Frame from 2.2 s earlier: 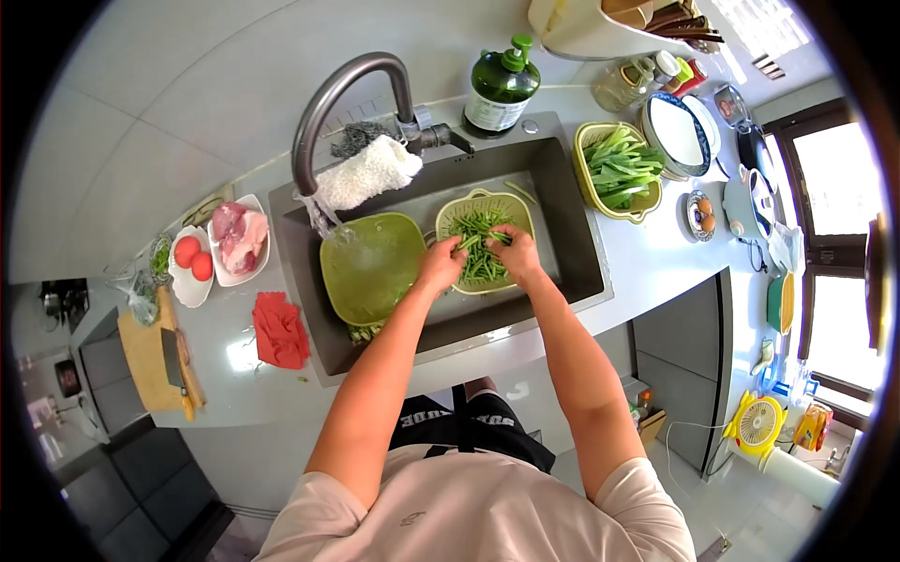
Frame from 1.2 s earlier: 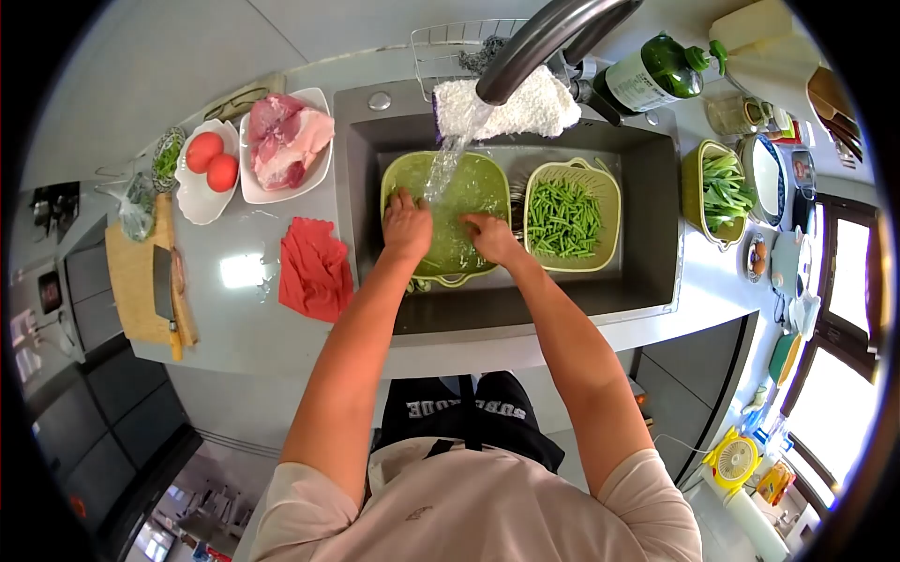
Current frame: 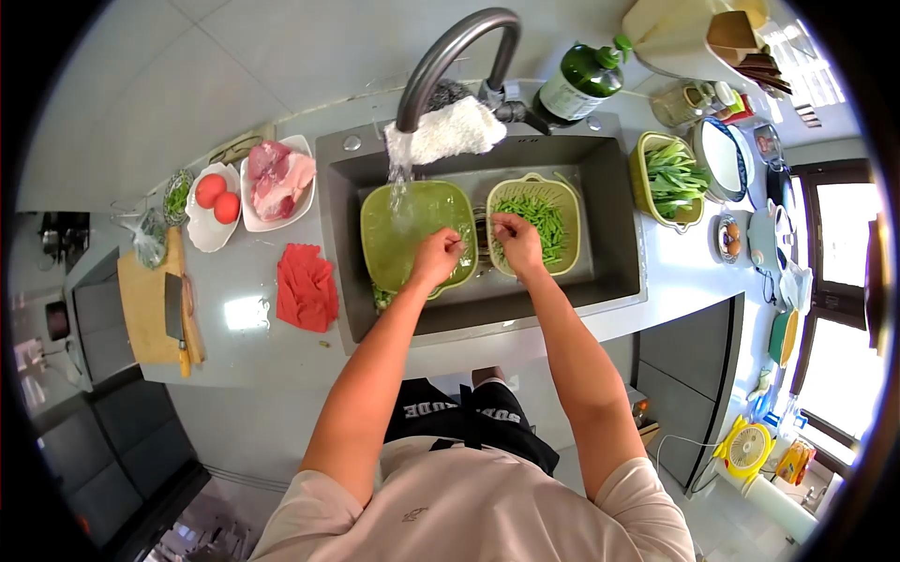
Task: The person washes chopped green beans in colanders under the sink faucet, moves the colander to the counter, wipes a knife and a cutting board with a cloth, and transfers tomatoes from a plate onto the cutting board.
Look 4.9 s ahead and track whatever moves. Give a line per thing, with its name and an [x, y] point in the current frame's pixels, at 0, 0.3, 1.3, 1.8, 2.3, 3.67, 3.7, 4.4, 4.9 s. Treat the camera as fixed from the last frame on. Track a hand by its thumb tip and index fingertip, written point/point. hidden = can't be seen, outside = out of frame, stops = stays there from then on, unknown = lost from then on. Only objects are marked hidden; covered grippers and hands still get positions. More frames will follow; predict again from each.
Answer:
yellow colander of chopped green beans: [534, 225] [534, 225] [534, 225] [534, 225] [533, 227] [421, 291] [405, 293] [270, 309] [275, 304]
left hand: [462, 244]/[458, 239] [507, 243]/[504, 231] [399, 282]/[403, 280] [448, 253]/[451, 249] [495, 236]/[493, 222] [341, 314]/[344, 295] [329, 317]/[332, 299] [220, 328]/[223, 313] [236, 323]/[227, 303]
right hand: [497, 227]/[494, 218] [546, 228]/[537, 215] [436, 281]/[427, 279] [482, 244]/[478, 237] [562, 239]/[557, 226] [496, 298]/[498, 282] [482, 302]/[485, 286] [316, 316]/[318, 297] [339, 311]/[342, 289]

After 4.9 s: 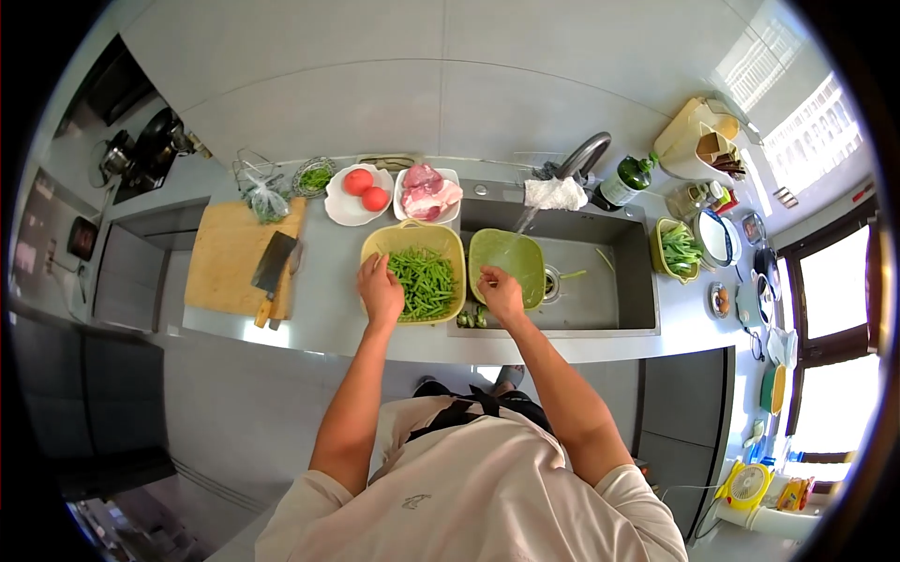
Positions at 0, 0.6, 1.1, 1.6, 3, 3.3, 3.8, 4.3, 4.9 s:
green plastic basin: [509, 267] [509, 267] [509, 267] [509, 267] [509, 267] [509, 267] [509, 267] [539, 247] [532, 246]
left hand: [385, 273]/[383, 255] [565, 263]/[571, 242] [589, 228]/[591, 202] [588, 226]/[594, 195] [579, 217]/[584, 189] [578, 220]/[583, 191] [574, 238]/[583, 207] [490, 276]/[485, 253] [479, 246]/[480, 228]
right hand: [480, 281]/[482, 269] [584, 260]/[583, 251] [610, 227]/[616, 207] [608, 222]/[615, 202] unknown

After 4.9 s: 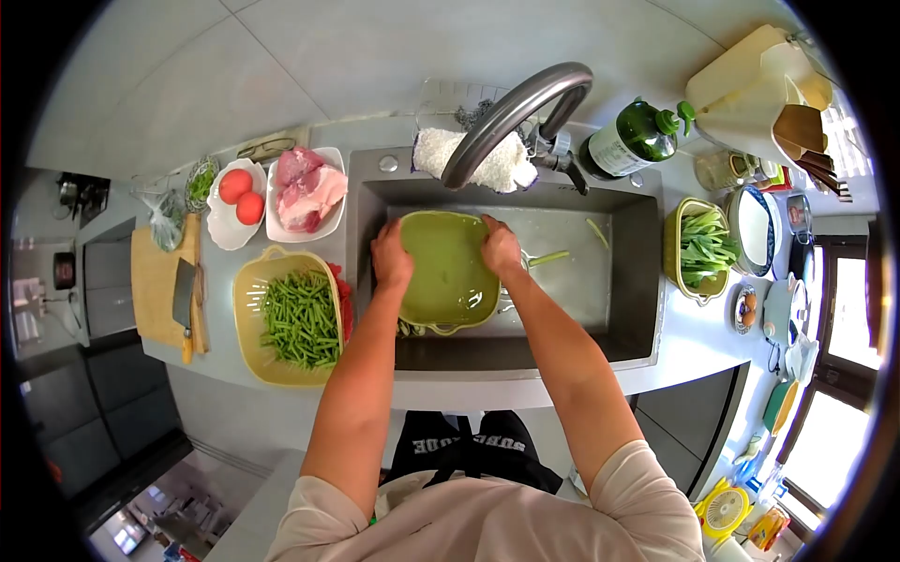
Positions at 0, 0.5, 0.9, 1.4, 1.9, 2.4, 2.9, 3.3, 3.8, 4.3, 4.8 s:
green plastic basin: [447, 270] [463, 286] [466, 309] [450, 319] [436, 334] [460, 325] [423, 363] [256, 424] [187, 391] [194, 362] [192, 384]
left hand: [397, 245]/[398, 217] [413, 253]/[416, 230] [407, 281]/[415, 257] [376, 298]/[376, 287] [355, 309]/[351, 306] [368, 301]/[349, 272] [350, 374]/[339, 360] [229, 430]/[215, 420] [174, 401]/[170, 392] [182, 366]/[171, 351] [227, 370]/[228, 358]
right hand: [488, 236]/[485, 214] [517, 254]/[513, 242] [524, 283]/[521, 268] [524, 322]/[524, 313] [533, 355]/[533, 352] [575, 339]/[583, 330] [542, 356]/[542, 345] [365, 421]/[370, 403] [240, 401]/[247, 391] [247, 386]/[256, 377] [321, 362]/[342, 347]

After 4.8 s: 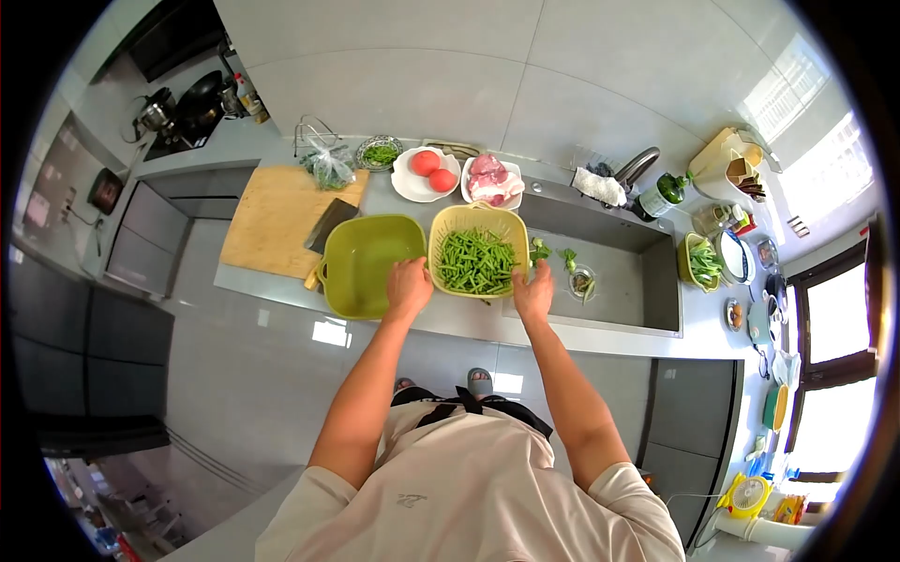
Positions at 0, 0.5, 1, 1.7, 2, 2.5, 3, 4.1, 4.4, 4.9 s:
yellow colander of chopped green beans: [480, 253] [485, 240] [393, 241] [382, 266] [383, 268] [330, 243] [212, 246] [207, 176] [221, 153] [234, 139]
green plastic basin: [373, 266] [373, 266] [373, 266] [369, 274] [374, 273] [317, 249] [200, 251] [202, 179] [218, 155] [232, 143]
left hand: [423, 269]/[424, 261] [435, 259]/[435, 254] [335, 271]/[333, 266] [328, 293]/[315, 283] [337, 297]/[329, 287] [277, 282]/[271, 271] [166, 278]/[164, 269] [171, 184]/[174, 179] [185, 160]/[188, 156] [201, 146]/[203, 143]
right hand: [520, 270]/[538, 261] [536, 265]/[535, 260] [445, 264]/[450, 253] [421, 278]/[431, 271] [422, 274]/[428, 274] [357, 252]/[365, 247] [212, 251]/[220, 248] [192, 178]/[199, 177] [212, 150]/[219, 150] [228, 131]/[235, 132]

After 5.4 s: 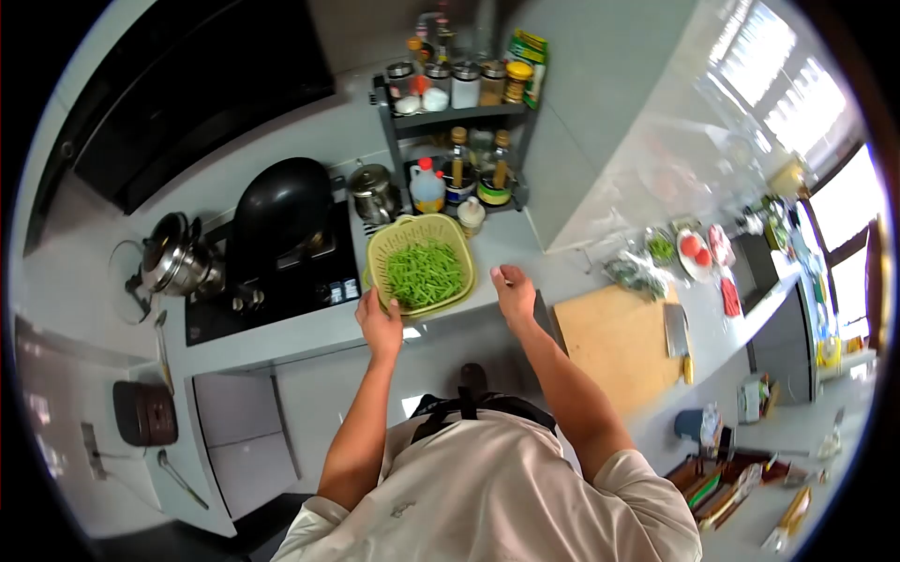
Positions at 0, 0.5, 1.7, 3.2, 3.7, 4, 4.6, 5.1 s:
white dishcloth: [753, 224] [753, 224] [753, 224] [753, 224] [758, 232] [762, 247] [765, 250] [763, 260]
left hand: [394, 302]/[375, 286] [575, 385]/[583, 366] [748, 377]/[751, 366] [754, 236]/[751, 225] [751, 238]/[748, 234] [758, 251]/[750, 243] [768, 250]/[765, 251] [765, 265]/[759, 262]
right hand: [493, 272]/[502, 270] [614, 406]/[618, 402] [753, 406]/[751, 405] [768, 235]/[767, 231] [769, 232]/[767, 232] [773, 238]/[771, 235] [774, 259]/[772, 252] [767, 262]/[764, 255]

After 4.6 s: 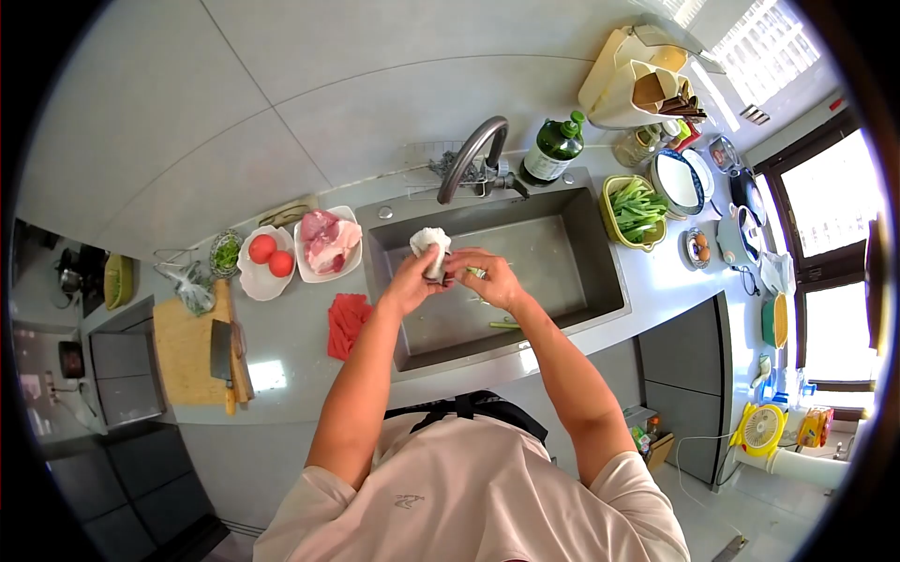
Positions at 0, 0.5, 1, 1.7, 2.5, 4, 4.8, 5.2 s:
white dishcloth: [432, 251] [450, 271] [449, 273] [451, 267] [444, 266] [422, 282] [388, 278] [370, 262]
left hand: [437, 252]/[449, 252] [446, 283]/[437, 275] [451, 284]/[450, 282] [441, 269]/[435, 290] [441, 282]/[436, 266] [393, 269]/[402, 266] [350, 273]/[343, 272] [366, 266]/[373, 258]
right hand: [463, 273]/[456, 257] [458, 278]/[444, 262] [458, 286]/[452, 262] [457, 280]/[454, 256] [452, 269]/[457, 265] [443, 267]/[444, 260] [425, 277]/[434, 272] [387, 280]/[392, 266]

